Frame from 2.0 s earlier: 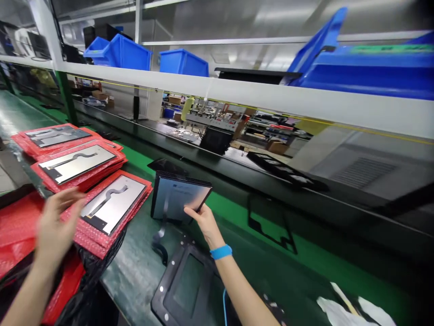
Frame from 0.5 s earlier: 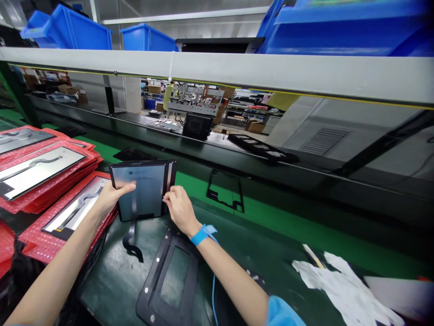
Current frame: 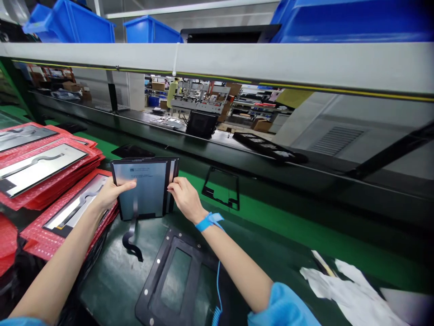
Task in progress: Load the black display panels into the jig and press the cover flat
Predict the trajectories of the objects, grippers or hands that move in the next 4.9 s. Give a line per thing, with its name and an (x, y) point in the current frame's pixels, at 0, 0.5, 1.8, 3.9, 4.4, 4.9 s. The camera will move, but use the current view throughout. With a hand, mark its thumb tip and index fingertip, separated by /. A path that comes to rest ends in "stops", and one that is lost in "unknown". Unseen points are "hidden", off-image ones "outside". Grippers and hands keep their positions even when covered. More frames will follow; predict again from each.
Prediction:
silver-backed display panel with ribbon cable: (144, 188) (144, 188) (144, 188) hidden hidden (184, 198)

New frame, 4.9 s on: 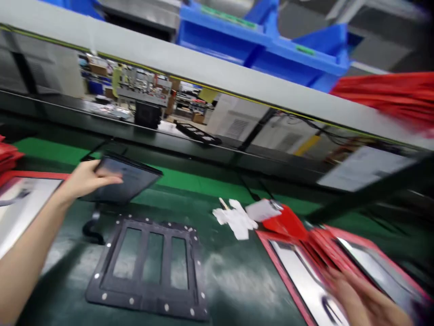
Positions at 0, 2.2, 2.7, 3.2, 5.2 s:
silver-backed display panel with ribbon cable: (124, 180) hidden (202, 229) stops
glossy black cover panel: hidden hidden hidden (152, 250) (117, 232)
left hand: (120, 180)/(117, 174) (121, 288)/(129, 275) (119, 278)/(130, 257) (118, 261)/(126, 227) (115, 249)/(123, 234)

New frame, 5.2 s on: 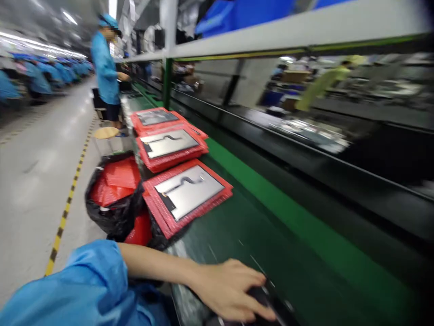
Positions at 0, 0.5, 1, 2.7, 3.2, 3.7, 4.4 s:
glossy black cover panel: (266, 308) outside outside outside outside outside outside
left hand: outside/(271, 320) (247, 309)/(280, 324) outside (239, 323)/(284, 324) unknown

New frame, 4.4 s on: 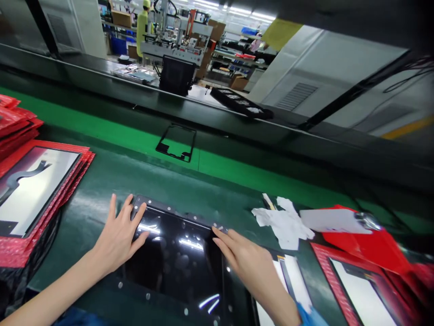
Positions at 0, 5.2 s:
left hand: (147, 229)/(146, 204) (133, 253)/(144, 220)
right hand: (217, 238)/(212, 225) (216, 247)/(230, 228)

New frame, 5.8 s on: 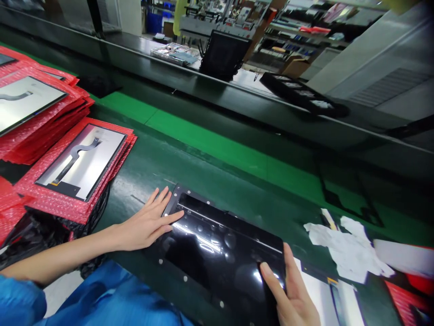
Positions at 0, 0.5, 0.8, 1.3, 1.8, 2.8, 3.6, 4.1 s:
glossy black cover panel: (222, 258) (223, 259) (224, 260) (226, 248) (232, 239) (220, 246) (225, 263) (225, 263)
left hand: (168, 225)/(184, 212) (168, 243)/(186, 218) (166, 242)/(183, 216) (175, 223)/(190, 205) (191, 221)/(193, 190) (168, 242)/(182, 220) (172, 259)/(175, 212) (171, 251)/(174, 215)
right hand: (262, 256)/(285, 244) (262, 257)/(280, 249) (263, 261)/(276, 245) (290, 264)/(268, 238) (273, 259)/(264, 230) (251, 304)/(276, 267) (248, 236)/(230, 208) (248, 225)/(237, 201)

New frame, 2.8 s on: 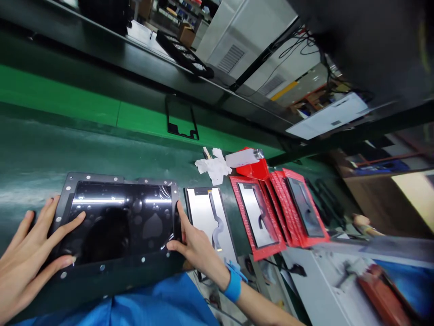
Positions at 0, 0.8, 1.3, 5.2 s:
glossy black cover panel: (119, 222) (105, 244) (105, 244) hidden
left hand: (72, 249)/(84, 216) (87, 260)/(64, 214) (81, 254)/(63, 217) (90, 287)/(93, 236)
right hand: (167, 242)/(180, 204) (154, 194)/(131, 178) (143, 187)/(129, 170) unknown

